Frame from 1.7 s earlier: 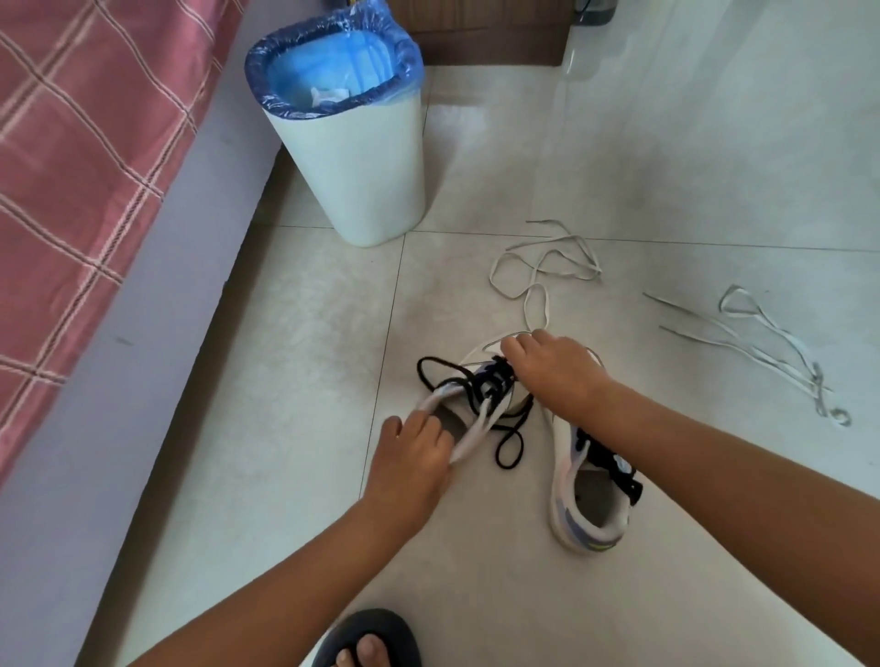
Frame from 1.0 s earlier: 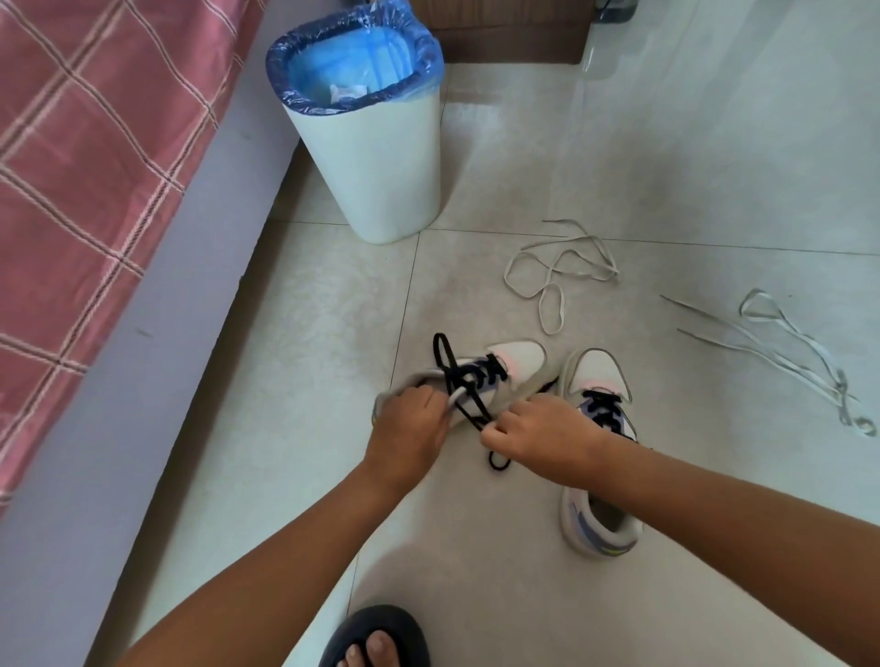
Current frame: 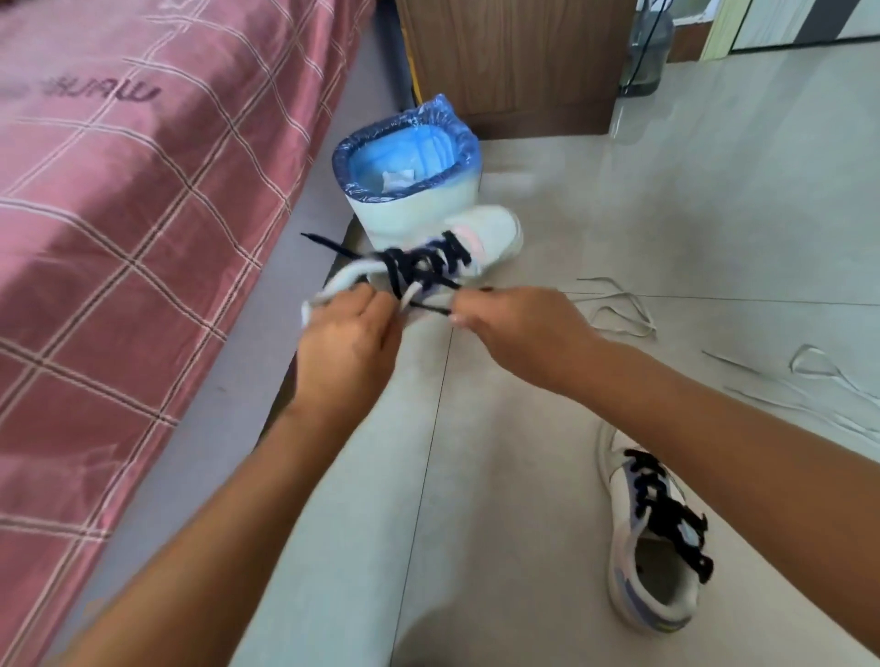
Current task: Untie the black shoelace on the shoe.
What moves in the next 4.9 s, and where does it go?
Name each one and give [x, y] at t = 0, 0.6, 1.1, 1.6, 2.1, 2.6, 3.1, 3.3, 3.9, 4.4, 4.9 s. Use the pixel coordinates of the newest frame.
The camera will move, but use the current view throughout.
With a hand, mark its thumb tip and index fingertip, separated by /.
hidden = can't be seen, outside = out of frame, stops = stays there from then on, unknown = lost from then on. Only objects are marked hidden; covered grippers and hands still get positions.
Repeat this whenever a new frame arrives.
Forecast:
white sneaker with purple trim: [417, 268] [496, 445] [495, 452] [498, 453] [497, 481] [506, 493] [513, 503] [515, 507] [515, 500] [515, 500] [524, 508]
black shoelace: [417, 268] [482, 439] [497, 451] [502, 452] [497, 453] [504, 465] [510, 467] [511, 465] [515, 466] [515, 460] [522, 466]
left hand: [396, 324]/[387, 334] [483, 494]/[475, 497] [481, 481]/[477, 486] [480, 481]/[479, 481] [492, 490]/[479, 465] [474, 494]/[474, 473] [489, 499]/[500, 495] [498, 495]/[505, 481] [448, 436]/[462, 456] [500, 466]/[478, 483] [508, 462]/[490, 466]
right hand: [458, 322]/[453, 320] [514, 485]/[507, 473] [608, 635]/[601, 623] [542, 517]/[550, 520] [497, 496]/[509, 465] [532, 485]/[527, 479] [530, 491]/[515, 487] [524, 490]/[536, 481] [622, 384]/[627, 393] [533, 509]/[550, 492] [536, 506]/[547, 495]

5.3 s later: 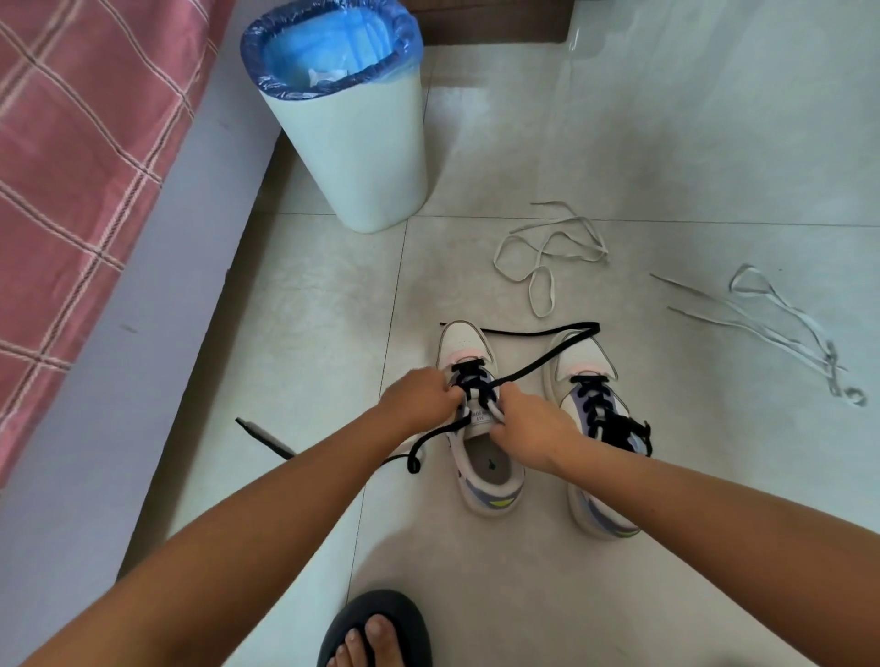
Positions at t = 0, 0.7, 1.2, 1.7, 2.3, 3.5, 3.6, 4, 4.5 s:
black shoelace: [474, 386] [467, 387] [472, 378] [457, 386] [464, 388] [476, 384] [475, 384] [472, 378] [512, 380]
left hand: [461, 390]/[449, 407] [435, 382]/[425, 403] [445, 363]/[449, 385] [346, 347]/[346, 345] [407, 378]/[400, 388] [474, 444]/[460, 449] [464, 441]/[453, 447] [465, 383]/[459, 375] [510, 369]/[506, 365]
right hand: [493, 420]/[504, 409] [494, 423]/[504, 412] [504, 413]/[508, 401] [500, 421]/[506, 406] [498, 423]/[506, 409] [491, 395]/[498, 397] [491, 389]/[495, 390] [478, 392]/[485, 399] [475, 402]/[478, 404]

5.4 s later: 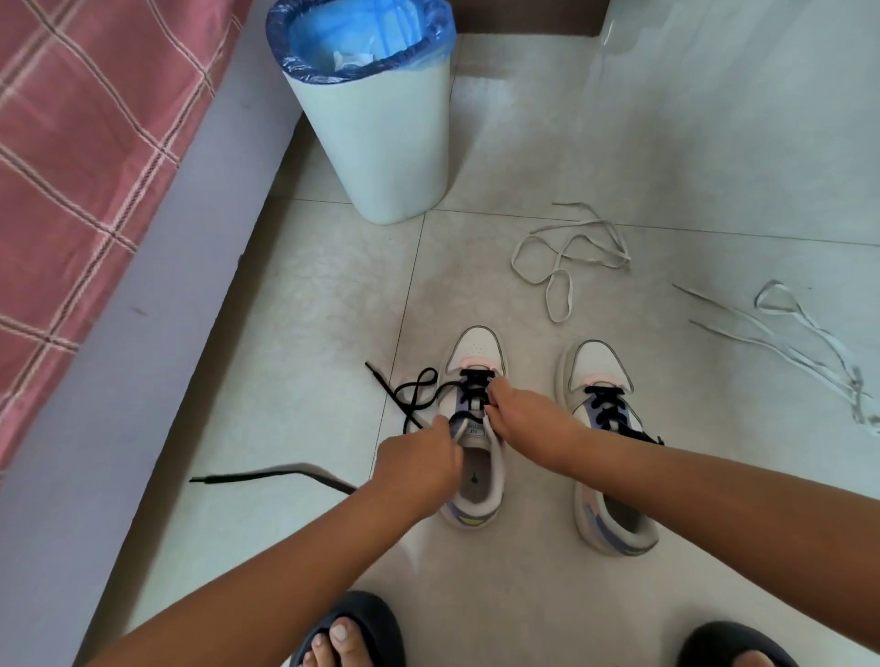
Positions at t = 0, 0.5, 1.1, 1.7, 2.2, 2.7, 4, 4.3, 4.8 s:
left hand: [452, 430]/[439, 429] [437, 429]/[426, 375] [437, 426]/[424, 379] [433, 427]/[420, 374] [432, 427]/[421, 374] [435, 426]/[421, 373] [440, 428]/[437, 392] [442, 423]/[458, 389] [453, 441]/[463, 401]
right hand: [485, 402]/[492, 403] [509, 379]/[499, 364] [495, 381]/[510, 398] [490, 377]/[504, 403] [582, 276]/[584, 282] [480, 390]/[494, 412] [517, 409]/[506, 389] [508, 409]/[489, 390] [502, 422]/[487, 402]

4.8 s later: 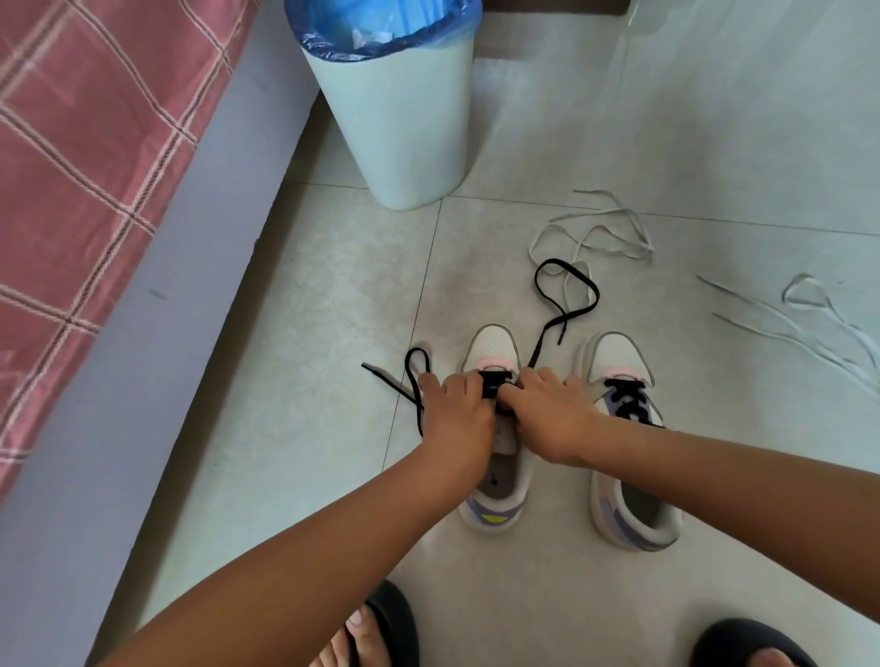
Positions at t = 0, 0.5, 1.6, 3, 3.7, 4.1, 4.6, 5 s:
white sneaker with purple trim: [498, 430] [500, 425] [481, 405] [481, 405] [463, 399] [464, 401] [474, 402] [478, 403]
black shoelace: [496, 382] [496, 384] [487, 368] [474, 365] [451, 362] [452, 361] [459, 363] [463, 363]
left hand: [469, 431]/[480, 391] [485, 437]/[482, 422] [423, 380]/[424, 397] [311, 395]/[328, 327] [391, 344]/[383, 324] [437, 374]/[431, 376] [413, 383]/[401, 376] [402, 384]/[404, 383]
right hand: [519, 414]/[504, 392] [523, 421]/[517, 405] [581, 308]/[569, 315] [705, 310]/[673, 278] [472, 375]/[489, 371] [473, 378]/[487, 370] [488, 380]/[502, 373] [495, 378]/[507, 375]

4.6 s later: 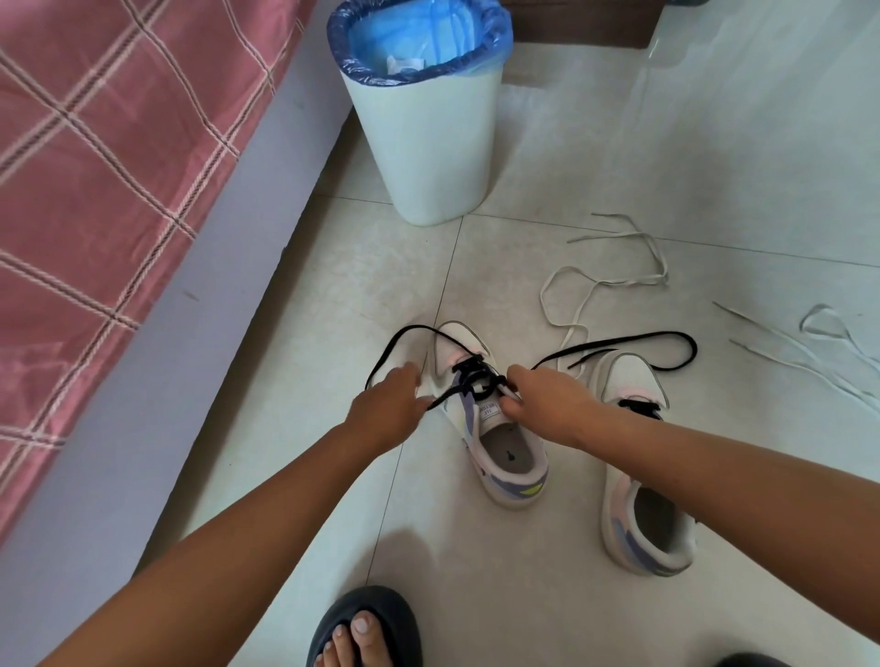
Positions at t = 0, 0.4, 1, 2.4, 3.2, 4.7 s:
left hand: [428, 394]/[416, 386] [418, 395]/[419, 394] [496, 398]/[475, 373] [436, 391]/[434, 383] [467, 393]/[474, 407] [460, 392]/[471, 392]
right hand: [502, 394]/[516, 388] [510, 393]/[522, 390] [508, 398]/[517, 385] [527, 397]/[523, 388] [516, 396]/[514, 365] [521, 399]/[532, 384]

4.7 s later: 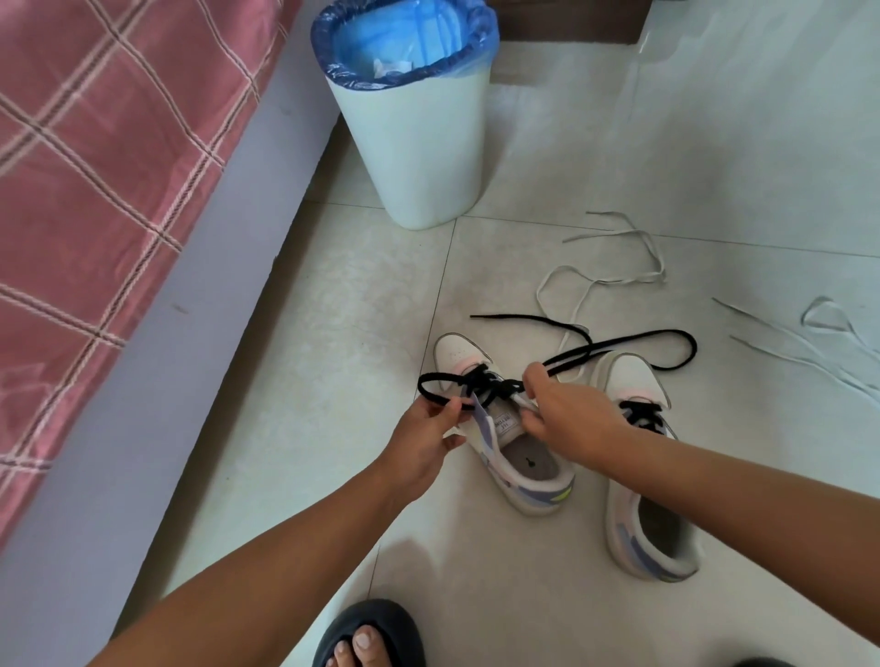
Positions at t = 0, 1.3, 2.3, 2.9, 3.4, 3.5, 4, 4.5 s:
white sneaker with purple trim: [500, 426] [514, 424] [497, 422] [483, 400] [487, 402] [473, 388] [454, 364] [482, 399]
black shoelace: [481, 384] [490, 382] [504, 381] [497, 376] [504, 378] [469, 344] [449, 330] [498, 363]
left hand: [457, 398]/[467, 398] [416, 403]/[414, 390] [475, 428]/[470, 397] [504, 413]/[501, 393] [492, 412]/[494, 367] [484, 406]/[471, 356] [481, 379]/[436, 353] [442, 421]/[462, 381]
right hand: [518, 403]/[529, 388] [537, 409]/[534, 394] [543, 412]/[533, 387] [504, 414]/[509, 414] [522, 342]/[516, 331] [499, 329]/[486, 320] [496, 364]/[490, 334] [562, 328]/[559, 316]

